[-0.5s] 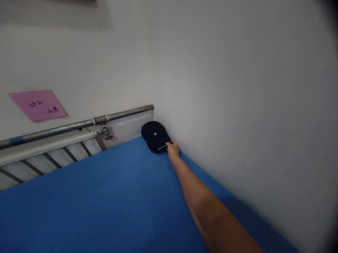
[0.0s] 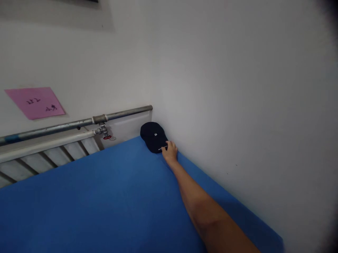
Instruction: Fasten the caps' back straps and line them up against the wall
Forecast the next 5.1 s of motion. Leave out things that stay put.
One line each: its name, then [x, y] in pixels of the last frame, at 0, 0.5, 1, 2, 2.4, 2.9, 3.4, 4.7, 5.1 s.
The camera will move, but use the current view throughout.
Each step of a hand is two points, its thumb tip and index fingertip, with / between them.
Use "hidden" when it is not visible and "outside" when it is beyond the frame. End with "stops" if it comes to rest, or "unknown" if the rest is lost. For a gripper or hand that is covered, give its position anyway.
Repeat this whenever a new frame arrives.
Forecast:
gray baseball cap: hidden hidden hidden outside outside [66, 252] outside outside outside
right hand: [163, 147]/[164, 141] [139, 183]/[133, 181] [93, 240]/[94, 236] [106, 227]/[107, 202] [113, 227]/[98, 230] [112, 237]/[98, 252] outside outside outside

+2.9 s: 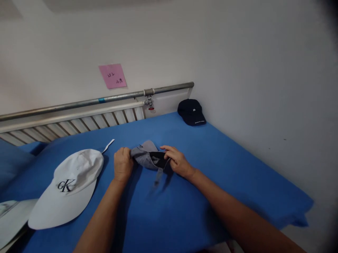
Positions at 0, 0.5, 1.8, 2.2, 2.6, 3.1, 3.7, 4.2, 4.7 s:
gray baseball cap: [149, 156] [148, 160] [143, 164] [145, 164] stops
left hand: [128, 155]/[132, 156] [149, 168]/[148, 165] [138, 172]/[139, 172] [140, 172]/[141, 172] [143, 173]/[143, 172] [145, 175]/[145, 174] [146, 170]/[145, 170] [147, 169]/[145, 169] [148, 171]/[147, 172]
right hand: [170, 159]/[165, 162] [170, 167]/[160, 166] [149, 169]/[150, 172] [149, 171]/[150, 173] [150, 172]/[152, 173] [151, 177]/[152, 177] [149, 170]/[151, 171] [148, 169]/[151, 172] [151, 172]/[150, 169]

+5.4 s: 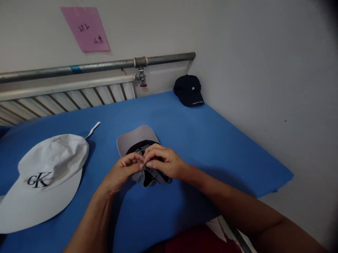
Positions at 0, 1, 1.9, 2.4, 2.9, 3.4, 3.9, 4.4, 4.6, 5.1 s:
left hand: [145, 164]/[145, 161] [146, 168]/[144, 165] [148, 173]/[145, 164] [143, 165]/[142, 160] [145, 169]/[142, 172] [142, 171]/[143, 171] [141, 184]/[142, 183] [139, 176]/[139, 179] [138, 174]/[137, 180] [139, 169]/[137, 175]
right hand: [147, 164]/[145, 165] [149, 164]/[150, 161] [148, 165]/[151, 162] [145, 171]/[144, 163] [146, 175]/[142, 169] [151, 171]/[143, 164] [151, 180]/[147, 183] [151, 166]/[154, 169] [151, 164]/[154, 165] [147, 166]/[145, 160]

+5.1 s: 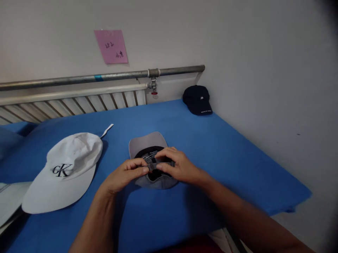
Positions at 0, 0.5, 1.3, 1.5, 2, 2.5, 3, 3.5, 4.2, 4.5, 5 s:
gray baseball cap: [153, 160] [150, 161] [151, 161] [151, 162] [145, 159] [151, 159] [152, 168] [153, 169] [156, 169] [141, 157] [145, 164]
left hand: [149, 168]/[147, 174] [149, 168]/[148, 169] [142, 161]/[142, 166] [142, 163]/[141, 168] [151, 168]/[148, 171] [148, 181]/[138, 182] [143, 203]/[149, 198] [133, 161]/[135, 161] [131, 169]/[137, 161] [108, 150]/[109, 146] [102, 159]/[103, 153]
right hand: [157, 166]/[155, 161] [156, 165]/[149, 160] [158, 160]/[156, 156] [158, 162]/[154, 158] [157, 169]/[151, 165] [165, 172]/[161, 167] [173, 177]/[170, 177] [177, 199]/[175, 202] [171, 140]/[164, 149] [171, 158]/[162, 160] [172, 151]/[169, 153]

